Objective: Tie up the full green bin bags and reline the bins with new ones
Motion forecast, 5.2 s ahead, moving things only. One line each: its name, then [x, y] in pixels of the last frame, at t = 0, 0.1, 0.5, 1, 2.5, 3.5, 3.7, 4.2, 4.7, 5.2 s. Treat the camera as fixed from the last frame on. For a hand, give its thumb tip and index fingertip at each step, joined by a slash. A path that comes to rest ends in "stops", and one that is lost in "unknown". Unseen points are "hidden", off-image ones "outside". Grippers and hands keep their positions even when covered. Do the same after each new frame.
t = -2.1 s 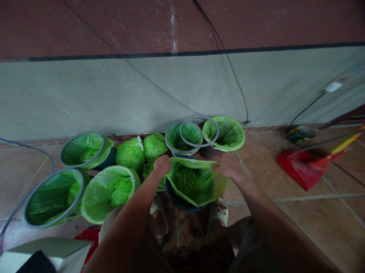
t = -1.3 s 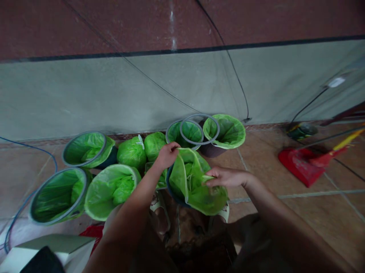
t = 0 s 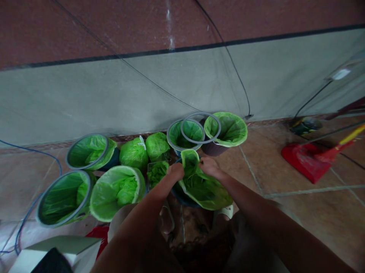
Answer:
filled green drawstring bin bag: [201, 184] [202, 183] [200, 186] [196, 189] [196, 177] [196, 181] [198, 182] [197, 180] [195, 181] [195, 182]
right hand: [200, 164]/[200, 166] [200, 163]/[201, 166] [209, 167]/[205, 169] [210, 174]/[213, 178] [218, 147]/[218, 150] [194, 154]/[197, 161] [200, 148]/[200, 156] [258, 122]/[251, 123] [211, 171]/[219, 174] [200, 163]/[205, 169]

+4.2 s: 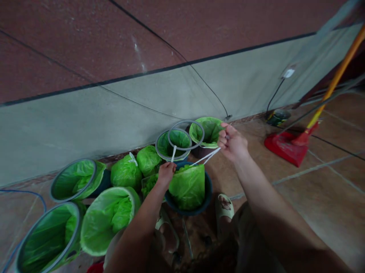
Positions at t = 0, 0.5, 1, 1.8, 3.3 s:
left hand: [173, 163]/[176, 168] [169, 158]/[172, 162] [174, 154]/[177, 158] [184, 164]/[186, 167] [189, 171]/[192, 170]
right hand: [226, 124]/[223, 125] [200, 175]/[207, 177] [187, 169]/[193, 174] [191, 150]/[188, 151] [187, 164]/[191, 170]

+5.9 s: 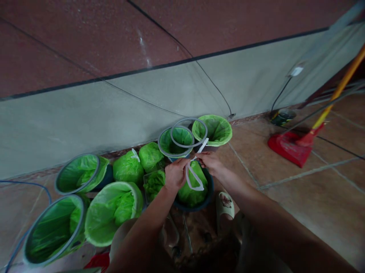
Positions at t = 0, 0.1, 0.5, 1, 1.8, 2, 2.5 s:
left hand: [188, 166]/[192, 164] [185, 165]/[188, 165] [182, 155]/[177, 164] [191, 166]/[191, 163] [186, 161]/[182, 161] [186, 162]/[182, 160] [186, 161]/[187, 156]
right hand: [193, 155]/[195, 158] [193, 155]/[196, 158] [189, 155]/[190, 157] [187, 161]/[185, 162] [187, 166]/[189, 161] [187, 170]/[190, 167] [188, 159]/[187, 164]

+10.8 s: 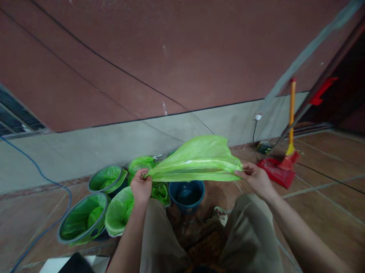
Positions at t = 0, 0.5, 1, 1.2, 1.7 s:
empty green bin bag: [198, 161] [195, 159] [202, 153] [212, 153] [216, 157]
left hand: [149, 176]/[148, 170] [145, 176]/[144, 169] [149, 166]/[146, 161] [157, 172]/[158, 170] [158, 160]/[157, 158]
right hand: [233, 172]/[237, 170] [243, 172]/[238, 166] [267, 162]/[268, 154] [261, 175]/[259, 175] [259, 186]/[255, 179]

